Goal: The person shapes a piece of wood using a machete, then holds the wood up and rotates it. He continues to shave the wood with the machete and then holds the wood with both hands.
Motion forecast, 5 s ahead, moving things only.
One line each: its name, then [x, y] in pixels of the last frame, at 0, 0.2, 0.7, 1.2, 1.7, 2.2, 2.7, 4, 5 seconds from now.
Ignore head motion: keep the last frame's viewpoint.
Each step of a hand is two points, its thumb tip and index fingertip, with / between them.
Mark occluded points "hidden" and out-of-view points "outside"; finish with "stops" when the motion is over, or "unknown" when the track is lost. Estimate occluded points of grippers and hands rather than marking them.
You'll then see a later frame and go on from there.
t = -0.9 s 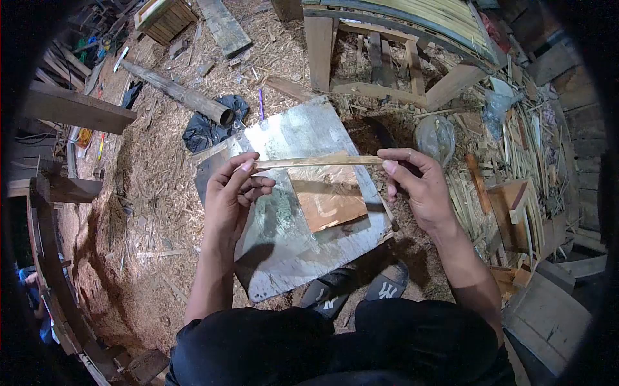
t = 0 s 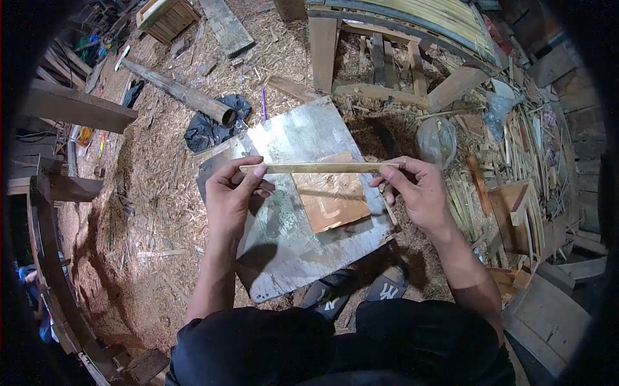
thin bamboo strip: [322, 168] [323, 170] [318, 157] outside outside outside outside outside outside
left hand: [261, 166]/[261, 159] [262, 164]/[263, 168] [249, 156]/[252, 160] [147, 22]/[173, 14] outside outside outside outside outside
right hand: [384, 166]/[375, 169] [384, 166]/[378, 174] [389, 152]/[380, 147] outside unknown

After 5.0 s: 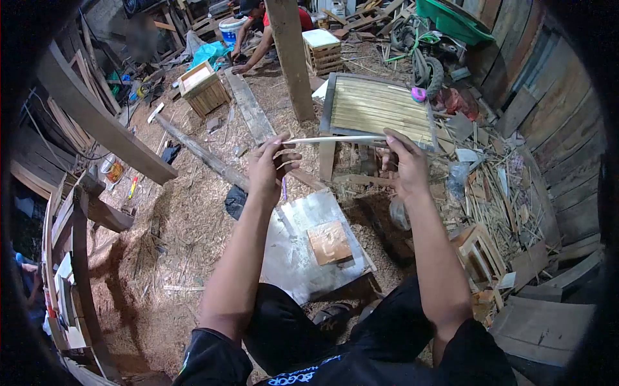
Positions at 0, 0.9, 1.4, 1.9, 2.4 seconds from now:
thin bamboo strip: [335, 139] [475, 199] [498, 226] [501, 259] [491, 259]
left hand: [278, 138]/[287, 133] [431, 165]/[431, 174] [470, 196]/[468, 198] [490, 235]/[488, 236] [483, 235]/[478, 230]
right hand: [389, 134]/[384, 128] [512, 222]/[507, 223] [525, 245]/[520, 245] [516, 279]/[514, 277] [503, 281]/[502, 281]

